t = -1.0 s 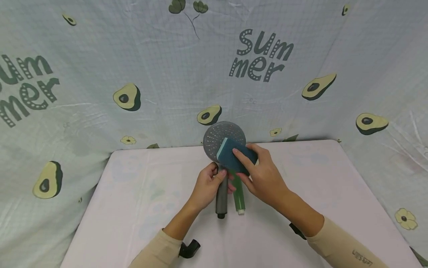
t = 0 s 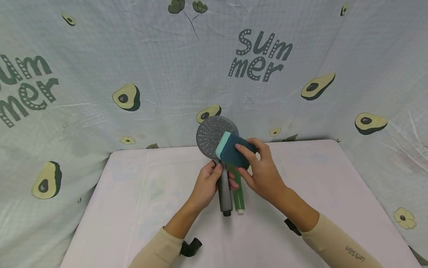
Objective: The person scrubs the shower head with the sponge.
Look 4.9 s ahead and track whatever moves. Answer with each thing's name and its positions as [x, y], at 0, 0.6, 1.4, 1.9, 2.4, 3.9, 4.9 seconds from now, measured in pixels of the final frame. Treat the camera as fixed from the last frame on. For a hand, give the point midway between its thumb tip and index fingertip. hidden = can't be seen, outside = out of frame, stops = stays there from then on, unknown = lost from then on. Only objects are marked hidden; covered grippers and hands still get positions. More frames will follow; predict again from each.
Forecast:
gray shower head: [215, 146] [217, 145] [214, 142] [217, 148] [207, 144] [224, 155] [226, 154]
blue and mint sponge: [235, 150] [236, 150] [230, 157] [244, 129] [239, 144] [248, 135] [256, 136]
left hand: [224, 163] [225, 164] [221, 159] [223, 167] [212, 159] [215, 168] [214, 162]
right hand: [234, 157] [237, 155] [230, 162] [242, 137] [240, 145] [249, 144] [256, 145]

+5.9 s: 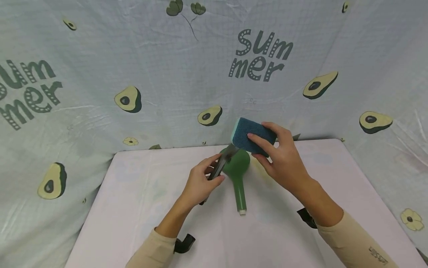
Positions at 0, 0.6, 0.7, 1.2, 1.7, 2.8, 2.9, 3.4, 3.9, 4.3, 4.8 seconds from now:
gray shower head: [224, 158] [233, 139] [231, 141] [236, 129] [217, 140] [206, 149] [207, 149] [215, 140] [213, 134] [212, 129] [219, 131]
blue and mint sponge: [253, 137] [232, 156] [231, 160] [235, 147] [238, 150] [261, 152] [258, 152] [242, 148] [231, 169] [228, 179] [232, 160]
left hand: [221, 166] [218, 163] [217, 163] [219, 161] [215, 158] [198, 146] [199, 146] [208, 142] [206, 136] [205, 130] [212, 133]
right hand: [249, 146] [230, 165] [228, 167] [234, 155] [235, 160] [257, 161] [255, 161] [239, 156] [228, 177] [227, 186] [230, 168]

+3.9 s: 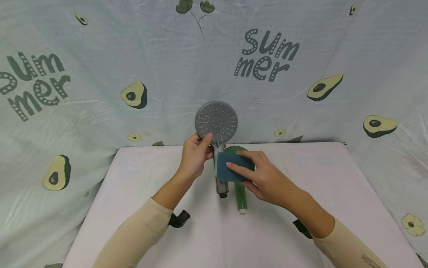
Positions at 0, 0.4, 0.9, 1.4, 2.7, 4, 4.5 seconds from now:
blue and mint sponge: [234, 167] [231, 177] [236, 158] [243, 153] [238, 166] [244, 180] [237, 157]
right hand: [232, 175] [230, 184] [233, 166] [239, 158] [235, 174] [241, 184] [238, 159]

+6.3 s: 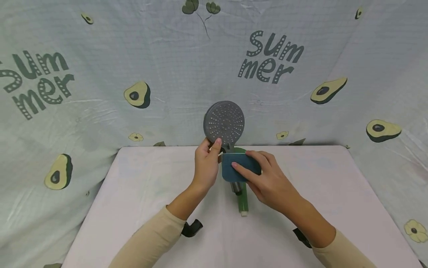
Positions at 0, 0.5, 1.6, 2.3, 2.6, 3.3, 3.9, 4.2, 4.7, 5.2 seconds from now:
gray shower head: [225, 133] [224, 134] [217, 129] [212, 125] [209, 126] [208, 125] [208, 126] [213, 129] [211, 135] [212, 140]
blue and mint sponge: [240, 167] [233, 175] [229, 190] [234, 182] [226, 189] [236, 183] [247, 176] [256, 168] [262, 166] [268, 167]
left hand: [218, 135] [218, 135] [209, 131] [204, 128] [202, 128] [202, 128] [201, 129] [201, 127] [196, 127] [211, 136]
right hand: [238, 174] [231, 181] [230, 195] [234, 190] [227, 197] [237, 189] [247, 180] [254, 172] [261, 172] [264, 173]

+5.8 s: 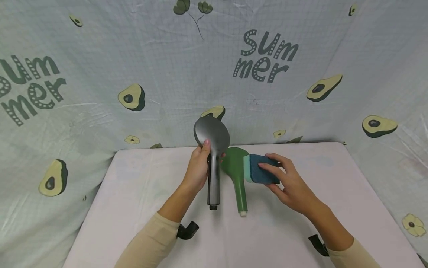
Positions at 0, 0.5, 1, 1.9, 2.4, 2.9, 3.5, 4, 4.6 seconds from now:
gray shower head: [213, 143] [221, 146] [221, 143] [219, 142] [216, 141] [213, 140] [210, 136] [207, 134] [206, 134]
blue and mint sponge: [261, 169] [256, 152] [241, 148] [236, 159] [227, 196] [233, 165] [233, 168] [236, 177] [228, 193]
left hand: [209, 139] [215, 142] [220, 146] [216, 144] [212, 141] [206, 139] [206, 137] [201, 134] [201, 134]
right hand: [260, 175] [253, 158] [239, 153] [235, 166] [230, 199] [231, 173] [232, 169] [237, 177] [228, 200]

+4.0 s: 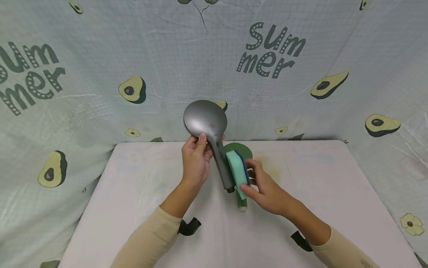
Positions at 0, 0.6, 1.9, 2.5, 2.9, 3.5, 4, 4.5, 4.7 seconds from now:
gray shower head: [209, 130] [208, 130] [204, 128] [209, 133] [206, 136] [199, 146] [189, 158] [178, 163] [177, 165]
blue and mint sponge: [238, 173] [230, 189] [237, 184] [229, 194] [243, 188] [260, 172] [276, 164] [290, 156] [295, 154]
left hand: [203, 129] [203, 130] [198, 127] [201, 130] [198, 133] [191, 143] [181, 154] [171, 161] [169, 162]
right hand: [238, 174] [229, 196] [237, 190] [229, 199] [243, 193] [258, 178] [273, 171] [286, 162] [291, 160]

